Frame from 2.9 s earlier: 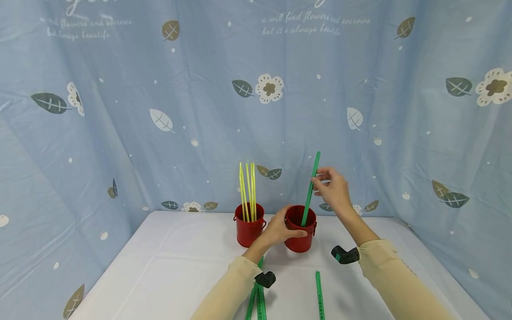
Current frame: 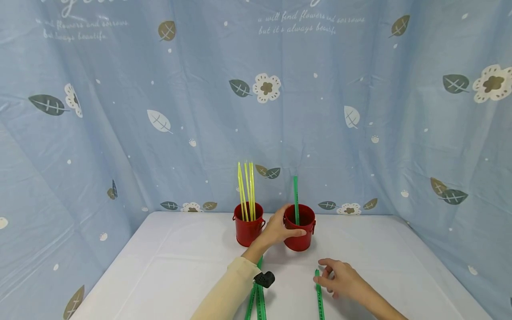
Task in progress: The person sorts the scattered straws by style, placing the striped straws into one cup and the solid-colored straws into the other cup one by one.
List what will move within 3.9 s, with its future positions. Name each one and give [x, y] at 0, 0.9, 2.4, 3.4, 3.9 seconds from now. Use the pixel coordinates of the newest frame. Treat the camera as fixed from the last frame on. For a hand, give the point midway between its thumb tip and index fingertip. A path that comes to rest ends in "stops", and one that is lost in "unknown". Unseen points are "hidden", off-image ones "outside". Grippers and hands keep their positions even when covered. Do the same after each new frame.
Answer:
green straw: [320, 296] [320, 296] [319, 294] [321, 288] [324, 279]
right hand: [315, 276] [315, 291] [314, 294] [314, 278] [316, 257]

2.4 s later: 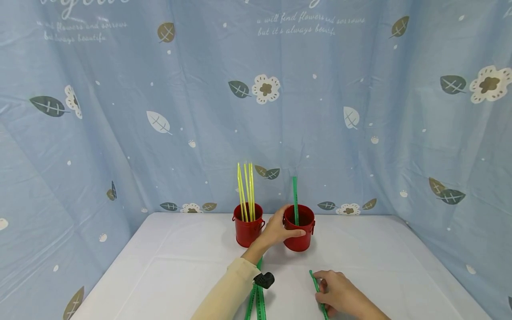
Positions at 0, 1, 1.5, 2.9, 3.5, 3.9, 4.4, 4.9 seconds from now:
green straw: [319, 294] [320, 288] [324, 278] [322, 220] [315, 191] [312, 190] [308, 197] [299, 202]
right hand: [314, 294] [314, 278] [316, 257] [323, 194] [321, 167] [319, 169] [312, 180] [311, 181]

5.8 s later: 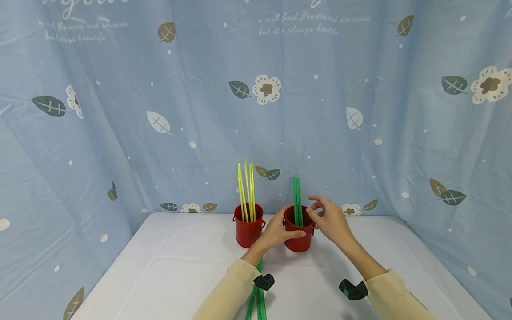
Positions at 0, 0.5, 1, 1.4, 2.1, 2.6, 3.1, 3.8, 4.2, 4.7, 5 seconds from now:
green straw: [262, 296] [262, 296] [262, 296] [262, 296] [262, 295] [267, 294] [274, 291] [283, 289] [295, 287] [309, 287] [315, 284]
right hand: [307, 207] [297, 238] [282, 265] [270, 284] [259, 305] [263, 302] [271, 299] [280, 294] [292, 287] [304, 284] [310, 281]

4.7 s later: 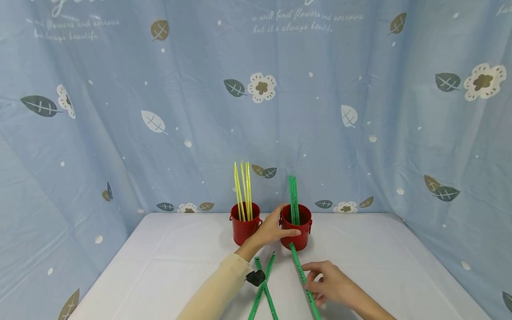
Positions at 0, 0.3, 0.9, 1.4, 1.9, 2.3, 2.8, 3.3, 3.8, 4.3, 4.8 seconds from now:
green straw: [306, 284] [312, 282] [319, 276] [319, 239] [312, 195] [304, 189] [306, 189] [305, 192] [302, 201] stops
right hand: [300, 282] [307, 278] [312, 268] [315, 228] [311, 191] [305, 184] [306, 187] [305, 190] [304, 193] [293, 210] [282, 244]

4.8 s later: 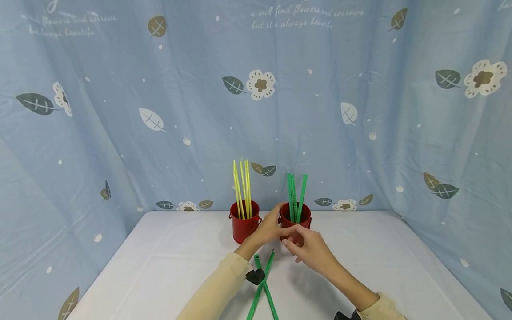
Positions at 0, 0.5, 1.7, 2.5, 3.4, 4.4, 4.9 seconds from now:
green straw: [266, 289] [266, 289] [270, 288] [275, 286] [294, 284] [312, 280] [320, 270]
right hand: [282, 242] [272, 270] [265, 297] [271, 294] [286, 280] [305, 275] [311, 256]

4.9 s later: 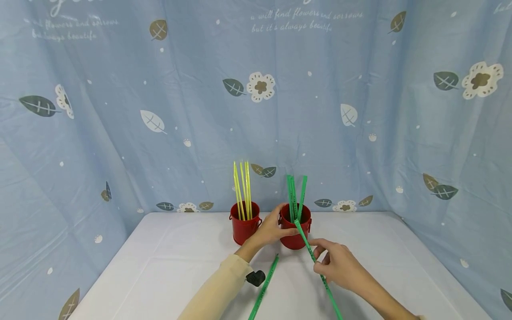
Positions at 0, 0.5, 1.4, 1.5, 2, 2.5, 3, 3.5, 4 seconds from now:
green straw: [319, 271] [319, 242] [314, 205] [313, 200] [310, 184] [308, 186] [304, 200] stops
right hand: [311, 257] [315, 230] [315, 197] [315, 193] [313, 178] [309, 182] [307, 184] [302, 195] [295, 217]

